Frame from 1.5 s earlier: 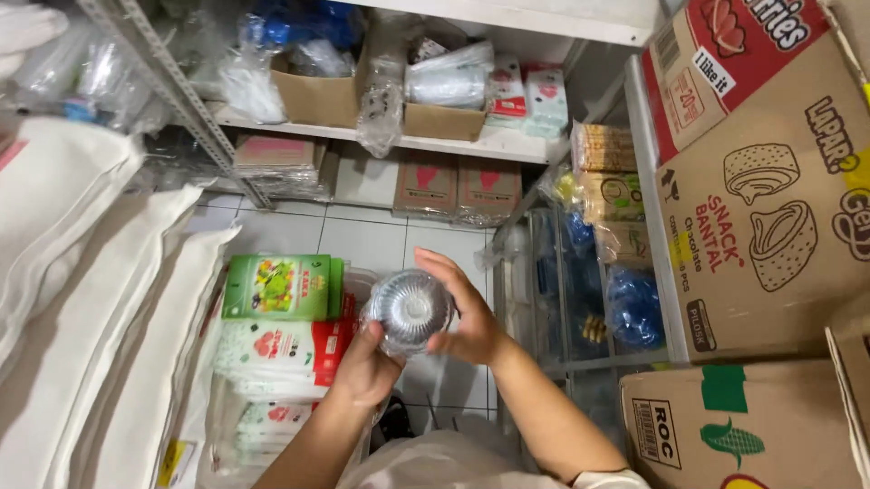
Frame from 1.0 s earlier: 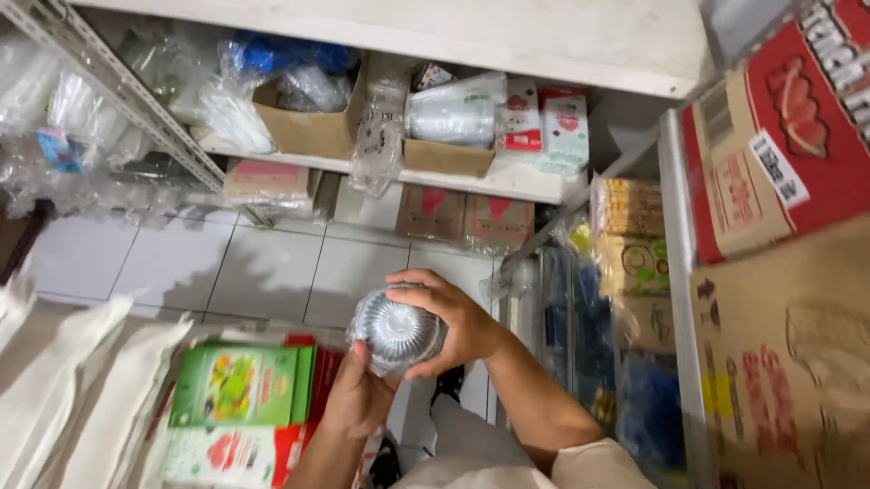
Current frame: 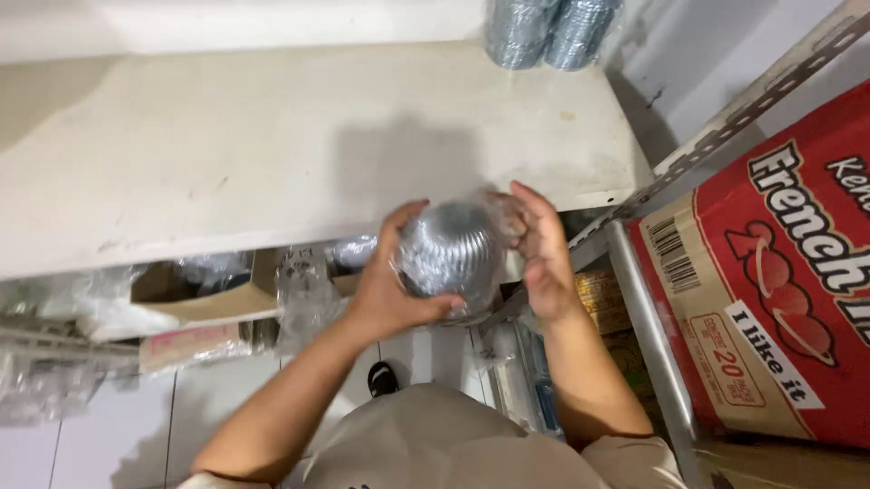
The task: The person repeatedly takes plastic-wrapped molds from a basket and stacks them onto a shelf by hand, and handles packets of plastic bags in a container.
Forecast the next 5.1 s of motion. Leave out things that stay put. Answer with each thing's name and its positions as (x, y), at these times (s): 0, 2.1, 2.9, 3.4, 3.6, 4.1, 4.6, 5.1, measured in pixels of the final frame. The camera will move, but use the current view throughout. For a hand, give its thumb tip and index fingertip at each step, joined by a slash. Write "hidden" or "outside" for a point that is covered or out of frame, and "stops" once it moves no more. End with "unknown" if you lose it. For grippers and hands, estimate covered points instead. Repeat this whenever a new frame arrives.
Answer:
right hand: (532, 276)/(517, 186) (610, 32)/(616, 18) (321, 409)/(300, 410) outside outside outside outside outside

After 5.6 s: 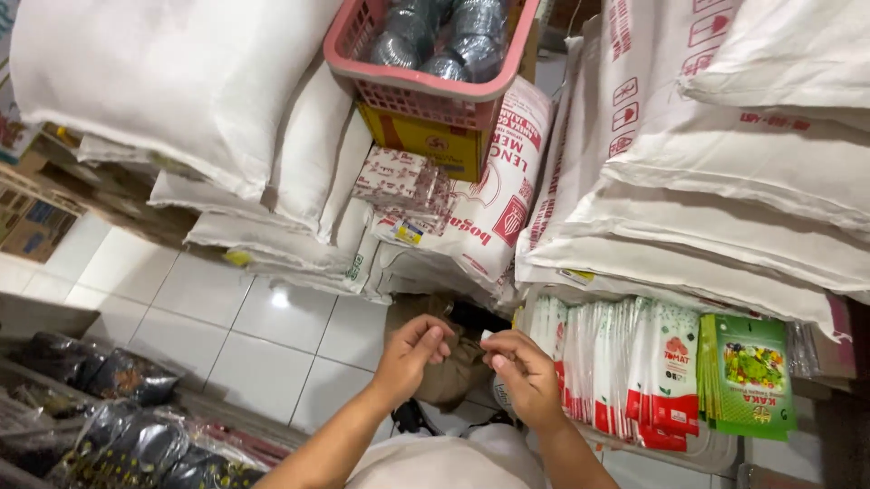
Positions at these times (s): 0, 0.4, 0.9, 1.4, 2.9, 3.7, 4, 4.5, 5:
plastic-wrapped stack of silver fluted molds: hidden hidden hidden outside (438, 187) (434, 357) (431, 406) (434, 416) (466, 400)
left hand: (440, 330)/(451, 336) (450, 320)/(459, 326) (419, 223)/(431, 228) outside (404, 196)/(438, 192) (432, 318)/(471, 347) (438, 367)/(471, 402) (446, 412)/(475, 438) (460, 376)/(497, 400)
right hand: (498, 357)/(487, 346) (512, 318)/(503, 306) (502, 236)/(492, 225) outside (478, 178)/(478, 160) (489, 381)/(512, 350) (496, 447)/(519, 426) (423, 433)/(462, 428) (439, 406)/(492, 427)

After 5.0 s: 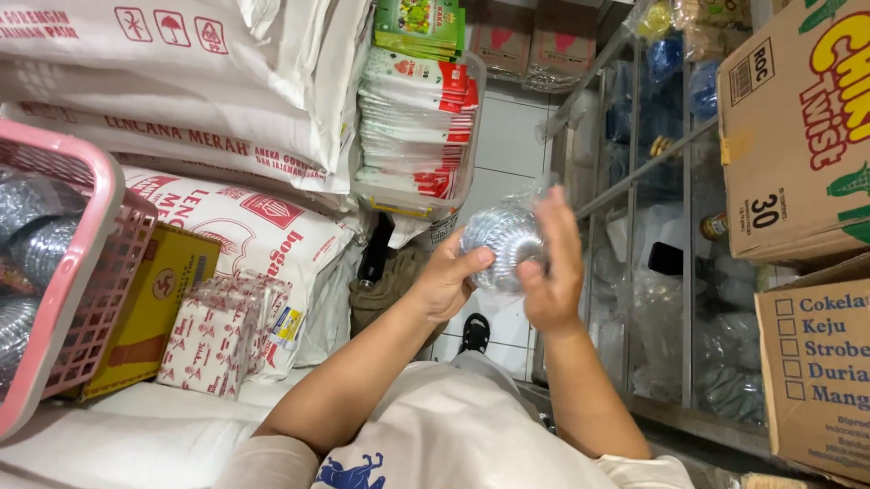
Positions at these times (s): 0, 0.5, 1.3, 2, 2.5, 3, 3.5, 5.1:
plastic-wrapped stack of silver fluted molds: (504, 249) (542, 195) (567, 151) (515, 108) (516, 32) outside outside hidden
left hand: (488, 252)/(498, 223) (515, 212)/(489, 168) (544, 143)/(537, 135) (505, 105)/(488, 106) (503, 28)/(497, 39) outside/(479, 9) outside unknown
right hand: (525, 262)/(534, 217) (574, 195)/(556, 153) (582, 135)/(532, 98) (537, 72)/(503, 80) outside/(502, 3) outside outside unknown

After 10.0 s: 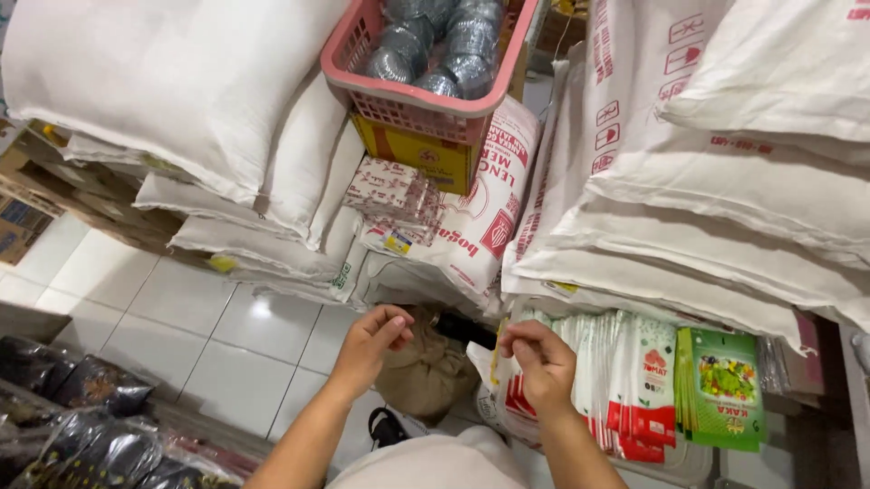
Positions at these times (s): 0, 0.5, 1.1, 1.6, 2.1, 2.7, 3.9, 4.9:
plastic-wrapped stack of silver fluted molds: hidden outside outside outside outside (398, 257) (452, 340) (462, 349)
left hand: (401, 319)/(411, 322) (392, 300)/(401, 302) outside outside outside (372, 202)/(408, 215) (425, 296)/(465, 316) (446, 325)/(477, 342)
right hand: (520, 344)/(515, 332) (499, 310)/(491, 297) (434, 41)/(432, 21) outside outside (425, 210)/(431, 197) (471, 352)/(492, 333) (450, 371)/(488, 373)

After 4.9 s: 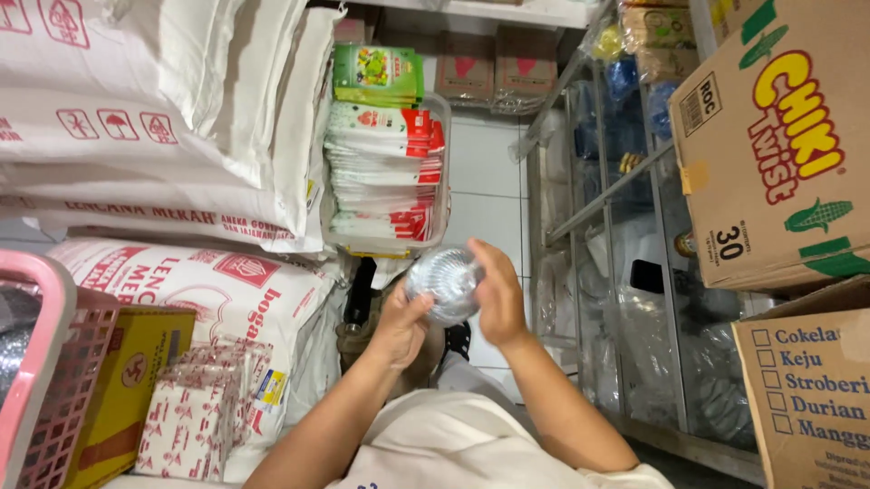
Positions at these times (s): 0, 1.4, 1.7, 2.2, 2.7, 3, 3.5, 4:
plastic-wrapped stack of silver fluted molds: (443, 284) (492, 192) (482, 180) (489, 74) outside outside outside outside
left hand: (431, 298)/(437, 269) (463, 220)/(457, 203) (457, 208)/(445, 192) (470, 124)/(453, 120) (505, 28)/(476, 32) (491, 1)/(479, 7) outside outside
right hand: (480, 283)/(472, 249) (483, 157)/(453, 156) (482, 146)/(444, 150) (506, 41)/(468, 47) outside outside outside outside

